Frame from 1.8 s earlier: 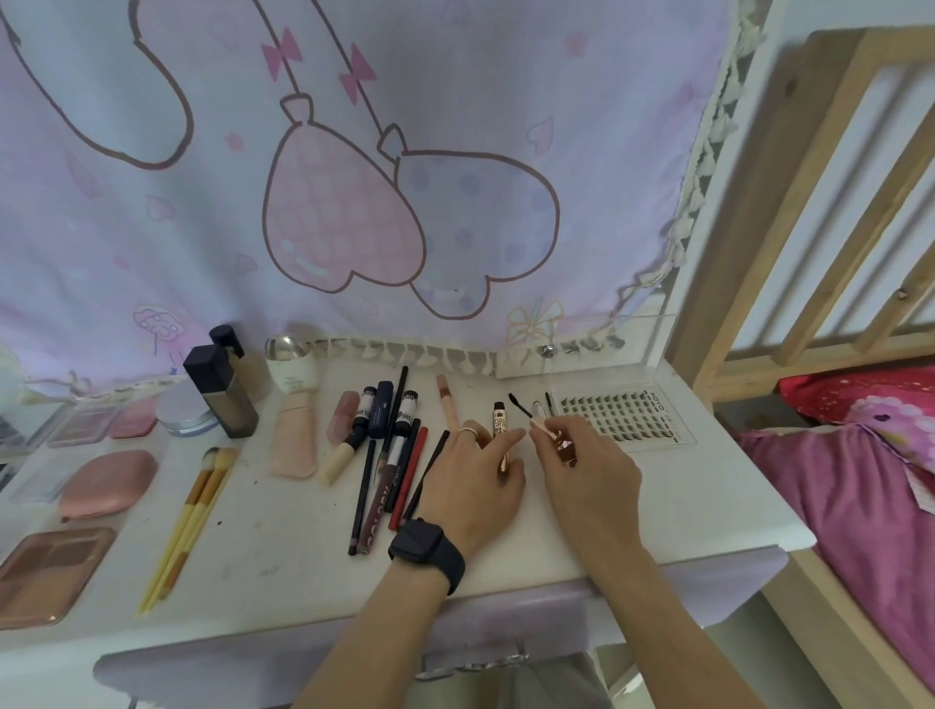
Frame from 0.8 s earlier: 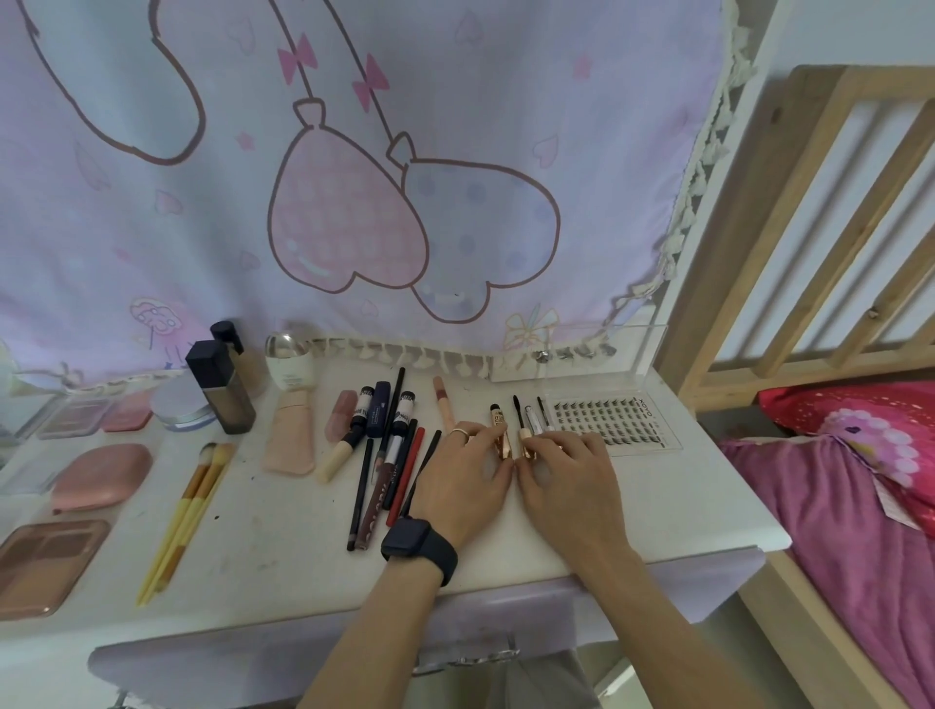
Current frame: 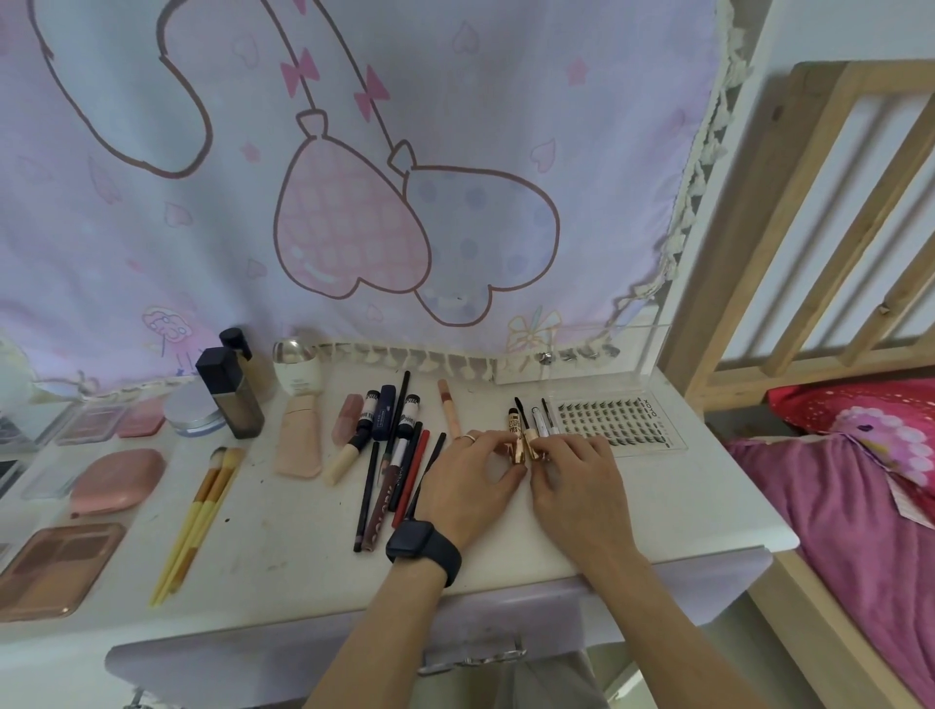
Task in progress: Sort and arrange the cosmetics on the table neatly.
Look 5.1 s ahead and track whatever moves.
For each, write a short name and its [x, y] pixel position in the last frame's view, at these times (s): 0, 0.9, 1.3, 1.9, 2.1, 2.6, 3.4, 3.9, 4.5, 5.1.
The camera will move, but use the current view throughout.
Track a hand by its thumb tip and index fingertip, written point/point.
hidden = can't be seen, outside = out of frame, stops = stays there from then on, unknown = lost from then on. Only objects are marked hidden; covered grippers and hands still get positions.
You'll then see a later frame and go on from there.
peach lip gloss tube: [449, 408] [459, 397] [464, 392] [517, 491] [513, 493] [508, 512] [503, 503] [501, 500] [494, 492] [450, 454]
lip gloss applicator cap: hidden hidden hidden hidden hidden [539, 506] [540, 488] [550, 479] [564, 465] [560, 445]
left hand: [522, 463]/[517, 435] [458, 405]/[442, 399] [464, 389]/[445, 404] [516, 497]/[514, 486] [503, 485]/[508, 493] [488, 482]/[495, 534] [477, 474]/[490, 530] [476, 473]/[489, 529] [469, 468]/[485, 522] [441, 463]/[456, 494]
right hand: [542, 469]/[538, 451] [579, 503]/[610, 477] [580, 506]/[613, 484] [545, 462]/[528, 487] [538, 460]/[516, 494] [531, 476]/[538, 519] [549, 486]/[543, 476] [565, 475]/[552, 472] [589, 470]/[579, 464] [595, 462]/[580, 448]

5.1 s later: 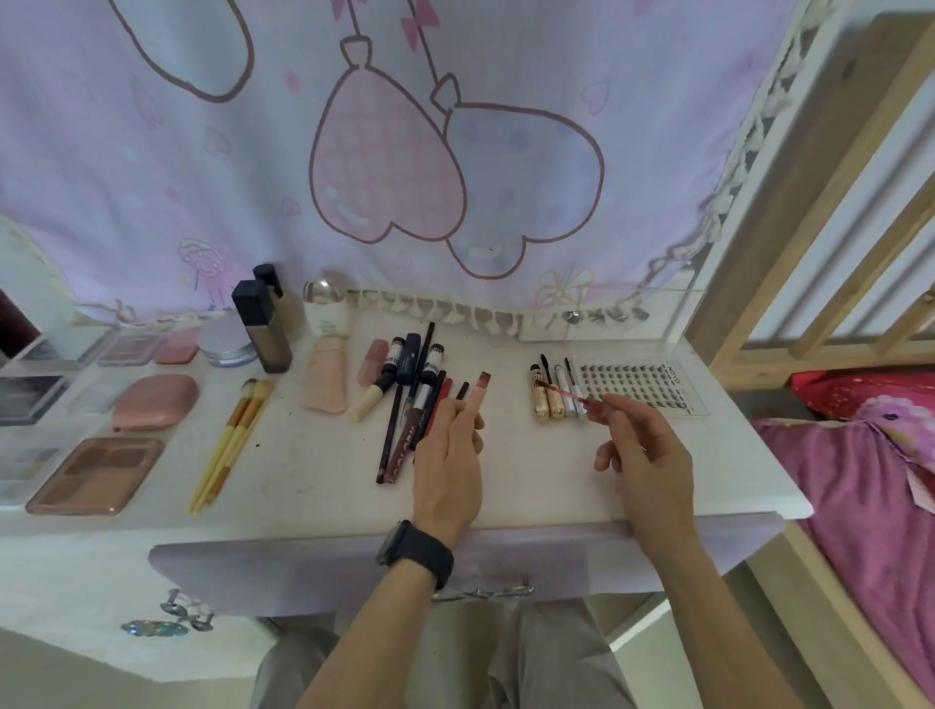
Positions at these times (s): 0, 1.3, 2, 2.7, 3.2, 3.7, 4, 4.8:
peach lip gloss tube: [475, 396] [502, 372] [488, 371] [496, 375] [515, 372] [513, 366] [512, 365] [510, 381]
lip gloss applicator cap: [581, 401] [564, 394] [541, 385] [521, 377] stops
left hand: [465, 405]/[478, 435] [514, 383]/[487, 385] [499, 398]/[504, 377] [525, 408]/[524, 380] [547, 404]/[529, 375] [543, 395]/[524, 373] [542, 391]/[522, 370] [448, 393]/[448, 374]
right hand: [616, 416]/[603, 402] [595, 410]/[591, 409] [520, 396]/[529, 387] [557, 435]/[564, 392] [573, 406]/[560, 392] [567, 390]/[552, 378] [567, 387]/[553, 376] [543, 450]/[541, 429]

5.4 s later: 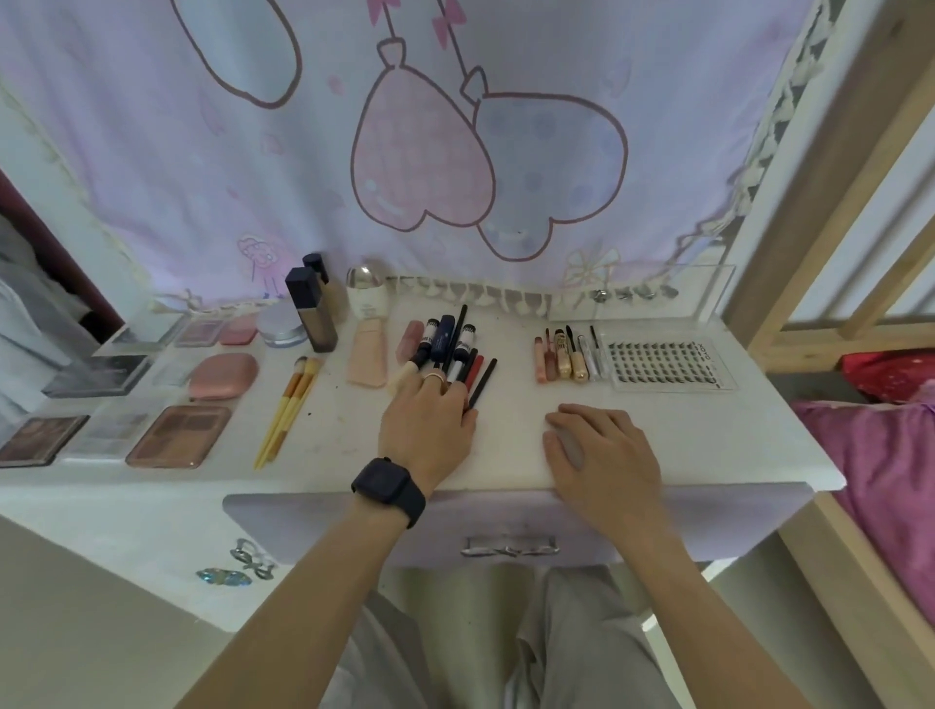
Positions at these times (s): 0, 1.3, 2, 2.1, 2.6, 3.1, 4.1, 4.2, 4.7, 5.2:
thin black eyebrow pencil: [481, 384] [552, 408] [528, 375] [521, 369] [539, 366] [498, 337] [508, 342] [510, 342] [515, 347] [518, 349]
black eyebrow pencil cap: hidden hidden [647, 387] [652, 380] [629, 378] [616, 384] [528, 354] [531, 351] [532, 368] [532, 368]
left hand: [472, 401]/[456, 400] [511, 390]/[509, 428] [481, 378]/[487, 414] [477, 377]/[490, 410] [498, 365]/[511, 386] [479, 349]/[474, 367] [502, 368]/[506, 356] [503, 368]/[505, 355] [514, 371]/[514, 355] [529, 374]/[522, 362]
right hand: [556, 435]/[553, 418] [606, 383]/[594, 398] [662, 370]/[650, 386] [670, 371]/[656, 381] [644, 385]/[637, 382] [631, 391]/[628, 390] [540, 362]/[539, 352] [534, 363]/[535, 351] [573, 393]/[576, 372] [611, 420]/[610, 413]

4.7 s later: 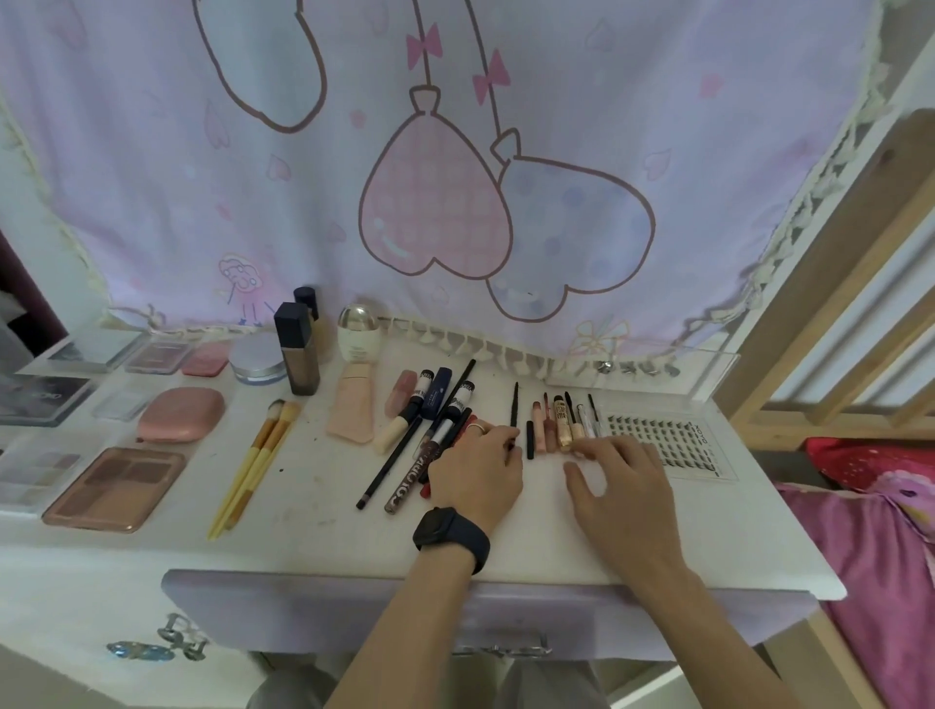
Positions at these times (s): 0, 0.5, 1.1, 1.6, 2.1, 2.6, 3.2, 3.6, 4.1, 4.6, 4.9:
red makeup pencil: [460, 430] [460, 430] [460, 430] [460, 430] [460, 430] [486, 435] [556, 495] [566, 486] [646, 455] [624, 450] [611, 446]
red pencil cap: hidden hidden hidden hidden hidden hidden hidden hidden [501, 463] [483, 467] [493, 437]
left hand: [513, 439]/[512, 420] [530, 444]/[521, 428] [535, 443]/[530, 434] [532, 454]/[530, 431] [464, 459]/[443, 446] [466, 445]/[455, 441] [529, 494]/[525, 479] [529, 492]/[521, 483] [497, 465]/[499, 473] [497, 464]/[498, 461] [508, 433]/[496, 433]
right hand: [575, 470]/[580, 448] [613, 504]/[612, 496] [613, 504]/[611, 497] [607, 509]/[607, 501] [595, 512]/[601, 490] [597, 508]/[599, 487] [592, 478]/[594, 528] [619, 471]/[601, 496] [698, 467]/[683, 493] [667, 479]/[660, 478] [642, 487]/[648, 481]

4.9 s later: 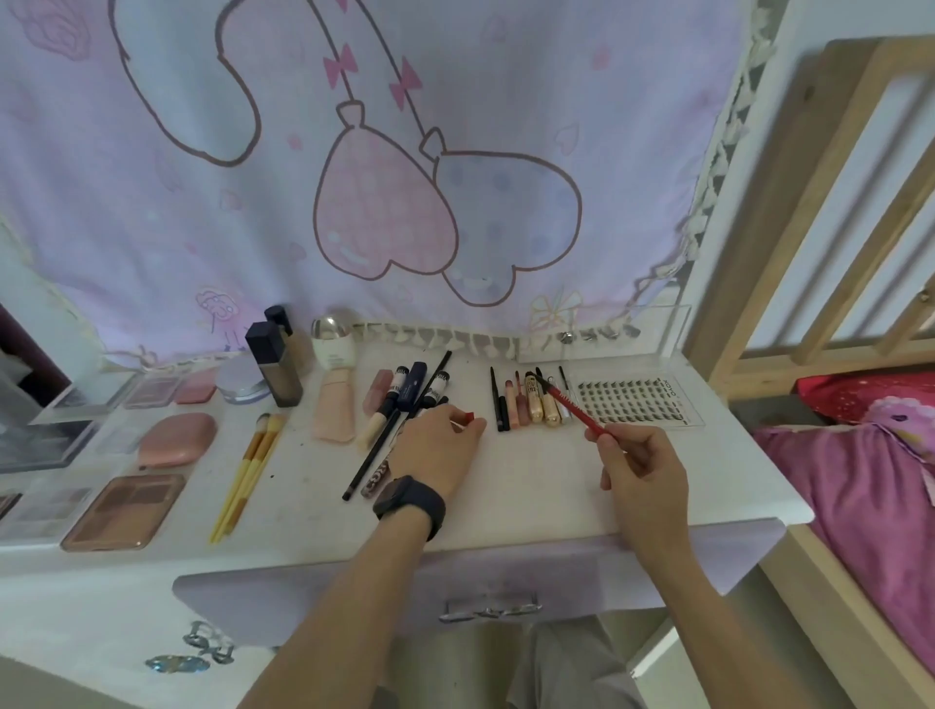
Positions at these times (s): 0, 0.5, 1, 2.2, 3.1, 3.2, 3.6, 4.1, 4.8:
red makeup pencil: [574, 409] [573, 411] [575, 405] [484, 399] stops
red pencil cap: [466, 418] hidden hidden [492, 410] stops
black eyeliner pen: [427, 424] [427, 424] [427, 424] [427, 424] [427, 424] [427, 424] [427, 424] [427, 424] [447, 428]
left hand: [478, 412]/[469, 414] [488, 390]/[485, 423] [536, 404]/[538, 405] [491, 391]/[477, 415] [494, 415]/[487, 394] [495, 416]/[488, 395] [480, 420]/[471, 397] [398, 449]/[395, 439] [419, 437]/[409, 439]
right hand: [605, 442]/[608, 435] [604, 437]/[610, 433] [606, 434]/[613, 430] [552, 477]/[556, 466] [553, 478]/[556, 466] [552, 478]/[556, 467] [553, 478]/[557, 467] [550, 478]/[548, 464] [544, 474]/[545, 459]

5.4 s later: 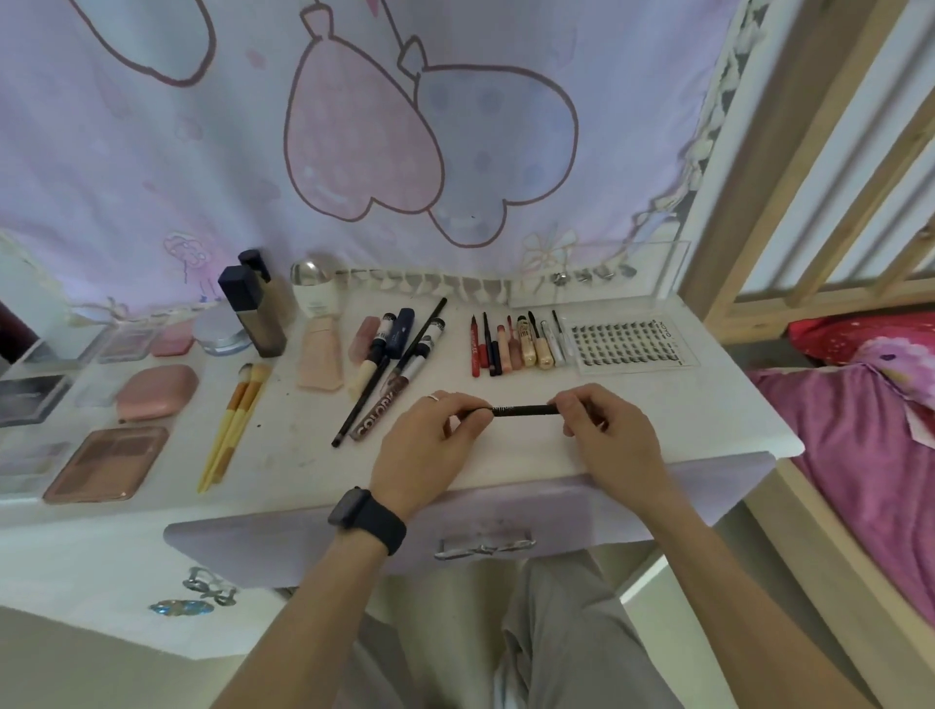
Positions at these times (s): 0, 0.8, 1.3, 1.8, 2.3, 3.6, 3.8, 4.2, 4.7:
black eyeliner pen: [523, 411] [483, 384] [433, 348] [453, 346] [450, 342] [457, 339] stops
black eyeliner cap: hidden [582, 392] [561, 388] [555, 392] [538, 384] [467, 358] stops
left hand: [485, 411]/[495, 413] [450, 395]/[455, 399] [425, 383]/[425, 380] [446, 360]/[435, 363] [448, 357]/[440, 338] [458, 361]/[457, 348] [460, 362]/[459, 348] [468, 369]/[462, 348] [428, 343]/[413, 332]
right hand: [563, 394]/[552, 409] [601, 376]/[585, 396] [574, 394]/[565, 374] [566, 401]/[556, 384] [550, 394]/[542, 385] [534, 422]/[531, 406] stops

